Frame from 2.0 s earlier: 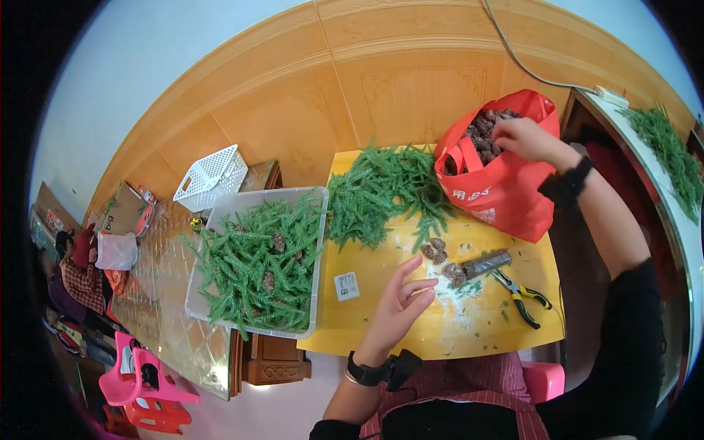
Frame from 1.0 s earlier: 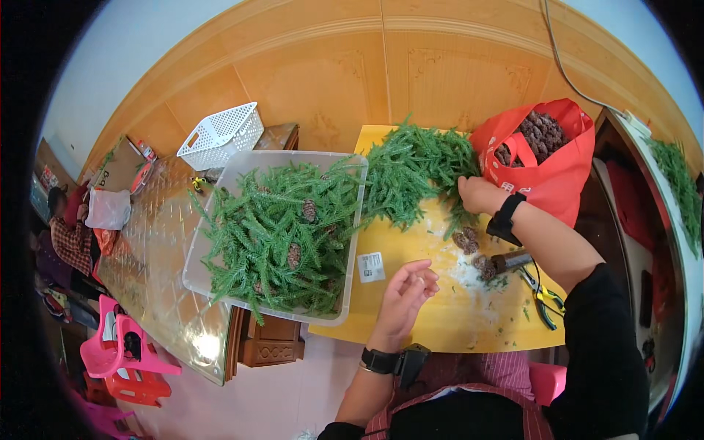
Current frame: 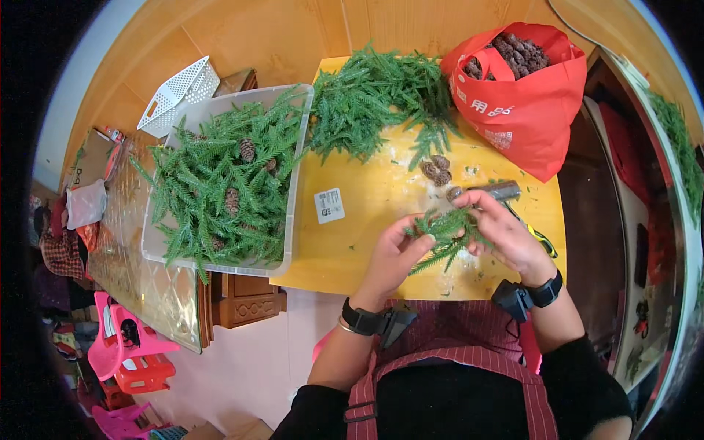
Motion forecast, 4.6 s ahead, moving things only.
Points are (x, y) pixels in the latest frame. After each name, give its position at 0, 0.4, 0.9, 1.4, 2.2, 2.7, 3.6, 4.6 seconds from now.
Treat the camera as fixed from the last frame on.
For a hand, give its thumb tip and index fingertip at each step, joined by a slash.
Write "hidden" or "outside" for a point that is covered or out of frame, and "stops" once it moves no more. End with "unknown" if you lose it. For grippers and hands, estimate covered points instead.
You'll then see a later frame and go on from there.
green artificial pine sprig ring: (447, 234) (445, 237) (442, 227) (445, 229) (449, 259) (450, 268) (475, 266) (470, 238)
yellow and black needle-nose pliers: (532, 232) (532, 232) (532, 232) (532, 232) (532, 232) (532, 232) (532, 232) (539, 288)
left hand: (428, 239)/(430, 215) (434, 250)/(439, 228) (433, 243)/(433, 221) (437, 241)/(430, 220) (422, 242)/(443, 249) (436, 267)/(447, 261) (463, 284)/(470, 261) (465, 266)/(461, 251)
right hand: (473, 217)/(460, 206) (466, 219)/(459, 208) (462, 248)/(459, 204) (459, 259)/(462, 239) (469, 243)/(463, 241) (465, 254)/(460, 252) (490, 267)/(500, 256) (541, 318)/(542, 316)

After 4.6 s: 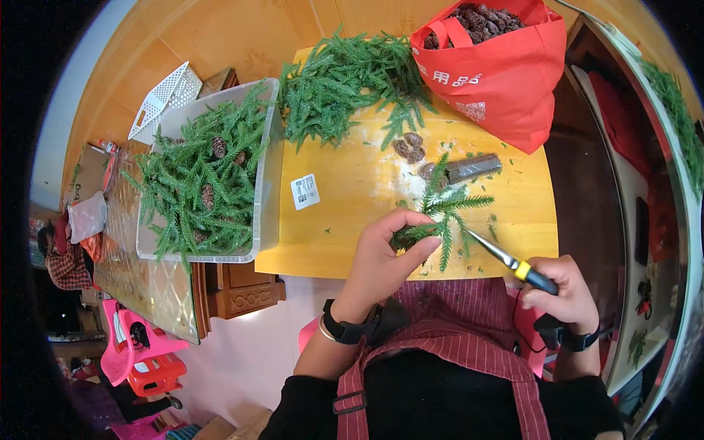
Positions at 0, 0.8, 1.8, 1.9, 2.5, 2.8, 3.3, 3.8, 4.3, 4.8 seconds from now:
green artificial pine sprig ring: (440, 214) (439, 221) (425, 224) (422, 223) (411, 197) (412, 200) (417, 207) (381, 194) (395, 207) (395, 207)
yellow and black needle-nose pliers: (519, 267) (472, 241) (468, 226) (477, 211) (524, 218) stops
left hand: (435, 244)/(432, 229) (434, 249)/(430, 239) (420, 243)/(416, 233) (417, 241)/(413, 231) (394, 215)/(403, 187) (393, 212)/(401, 183) (381, 206)/(397, 187) (378, 206)/(378, 181) (410, 209)/(401, 174) (438, 181)/(440, 173)
right hand: (524, 300)/(527, 298) (480, 281)/(486, 257) (476, 259)/(488, 250) (480, 251)/(492, 243) (529, 244)/(539, 234) (530, 254)/(537, 238) (549, 228)/(552, 207) (504, 51)/(496, 46) (485, 71)/(474, 60) (477, 71)/(467, 57)

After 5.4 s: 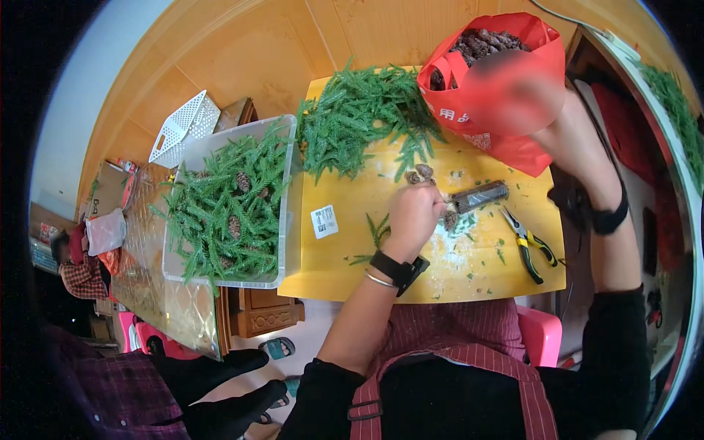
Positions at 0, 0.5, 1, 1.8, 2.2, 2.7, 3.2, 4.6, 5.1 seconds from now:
small brown pine cone: (450, 220) (450, 220) (450, 220) (450, 220) (450, 220) (450, 220) (450, 220) hidden (464, 215)
thin brown wire: hidden hidden (431, 200) (429, 196) (406, 196) (429, 191) (440, 192) (488, 206) (509, 211)
left hand: (439, 205)/(433, 206) (432, 203)/(424, 204) (411, 200)/(405, 203) (409, 192)/(405, 198) (373, 191)/(366, 196) (409, 185)/(406, 193) (421, 188)/(418, 190) (453, 222)/(447, 214) (465, 230)/(463, 205)
right hand: (508, 119)/(510, 97) (459, 206)/(457, 197) (462, 201)/(462, 194) (454, 196)/(453, 192) (462, 197)/(460, 193) (449, 198)/(450, 192) (458, 200)/(458, 199) (497, 208)/(499, 205) (521, 204)/(527, 197)

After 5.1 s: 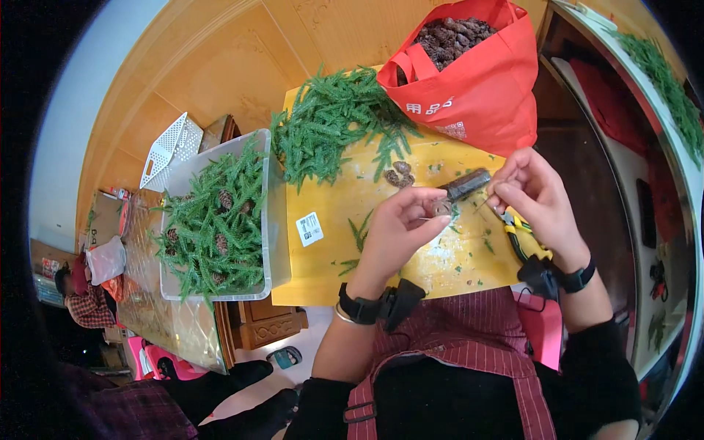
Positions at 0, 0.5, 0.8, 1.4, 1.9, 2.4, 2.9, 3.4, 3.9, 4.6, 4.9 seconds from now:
small brown pine cone: (442, 209) (449, 218) (451, 220) (457, 223) (454, 226) (454, 235) (447, 229) (447, 234) (463, 267) (461, 267) (457, 261)
thin brown wire: (486, 200) (470, 221) (463, 220) (463, 221) (465, 223) (461, 224) (456, 218) (447, 224) (470, 262) stops
left hand: (445, 224)/(440, 199) (457, 238)/(441, 200) (462, 240)/(445, 204) (465, 243)/(449, 208) (440, 228)/(449, 208) (430, 228)/(451, 218) (419, 223)/(447, 214) (435, 229)/(452, 216) (454, 268)/(471, 249) (463, 278)/(473, 257) (456, 270)/(470, 252)
right hand: (499, 191)/(504, 183) (471, 230)/(482, 219) (467, 226)/(480, 219) (472, 227)/(486, 220) (472, 230)/(480, 222) (472, 232)/(475, 223) (468, 225)/(473, 222) (462, 231)/(471, 225) (468, 289)/(441, 219) (477, 304)/(457, 222) (509, 294)/(470, 214)

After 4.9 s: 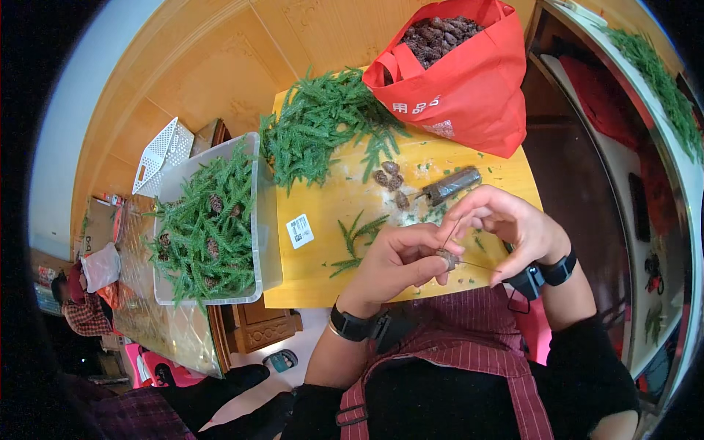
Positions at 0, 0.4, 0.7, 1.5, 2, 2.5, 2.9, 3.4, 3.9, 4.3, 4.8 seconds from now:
yellow and black needle-nose pliers: (536, 232) (536, 232) (536, 232) (536, 232) (536, 232) (536, 232) (536, 232) (536, 232) (536, 232) (518, 228) (503, 225)
small brown pine cone: (447, 258) (451, 248) (452, 245) (447, 246) (448, 251) (457, 259) (456, 253) (458, 260) (457, 237) (457, 241) (444, 235)
thin brown wire: (458, 257) (456, 231) (456, 230) (456, 232) (462, 240) (465, 243) (464, 246) (471, 251) (465, 233) (461, 230) (458, 221)
left hand: (446, 267)/(459, 249) (448, 256)/(460, 241) (449, 251)/(454, 231) (441, 249)/(438, 235) (441, 255)/(438, 243) (452, 262)/(449, 251) (447, 256)/(442, 249) (451, 265)/(449, 253) (456, 252)/(453, 239) (458, 250)/(453, 239) (442, 245)/(433, 229)
right hand: (500, 291)/(458, 211) (468, 218)/(467, 212) (470, 210)/(471, 208) (470, 242)/(478, 231) (473, 226)/(467, 214) (476, 231)/(470, 227) (471, 257)/(463, 236) (469, 267)/(470, 251) (461, 243)/(466, 236) (465, 232)/(469, 232) (490, 226)/(490, 202)

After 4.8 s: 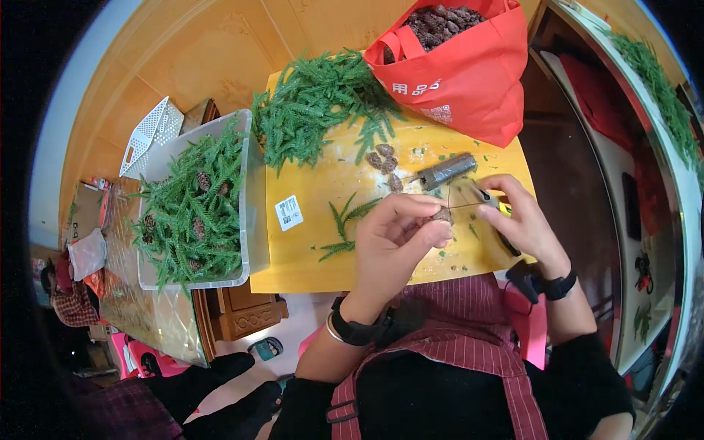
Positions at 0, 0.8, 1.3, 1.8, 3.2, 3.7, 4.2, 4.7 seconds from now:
yellow and black needle-nose pliers: (500, 211) (516, 199) (500, 222) (500, 223) (490, 225) (496, 224) (485, 139) (493, 138)
small brown pine cone: (441, 218) (426, 210) (422, 211) (425, 208) (424, 201) (420, 195) (446, 218) (440, 212)
thin brown wire: (456, 205) (427, 187) (428, 189) (440, 190) (434, 182) (436, 173) (463, 204) (465, 196)
left hand: (439, 229)/(431, 211) (415, 208)/(421, 182) (413, 213)/(416, 192) (426, 216)/(420, 195) (430, 210)/(420, 184) (421, 202)/(418, 183) (454, 232)/(444, 204) (450, 226)/(441, 203)
right hand: (485, 213)/(485, 189) (525, 220)/(528, 208) (510, 259)/(512, 238) (500, 257)/(519, 242) (488, 266)/(501, 246) (507, 263)/(492, 236) (467, 211)/(472, 166) (493, 185)/(488, 180)

